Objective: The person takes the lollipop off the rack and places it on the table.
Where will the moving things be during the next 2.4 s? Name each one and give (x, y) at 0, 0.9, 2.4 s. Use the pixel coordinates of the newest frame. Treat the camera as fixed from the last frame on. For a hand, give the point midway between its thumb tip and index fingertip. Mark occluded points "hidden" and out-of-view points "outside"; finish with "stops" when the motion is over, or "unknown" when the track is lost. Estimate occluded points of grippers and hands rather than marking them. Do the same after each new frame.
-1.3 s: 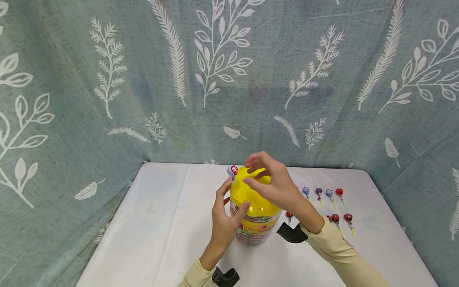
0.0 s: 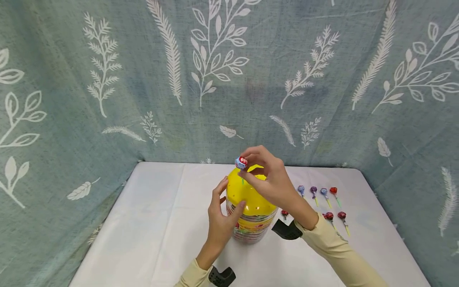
blue and red wrapped lollipop: (242, 163) (289, 172) (339, 187)
right hand: (233, 165) (281, 176) (329, 189)

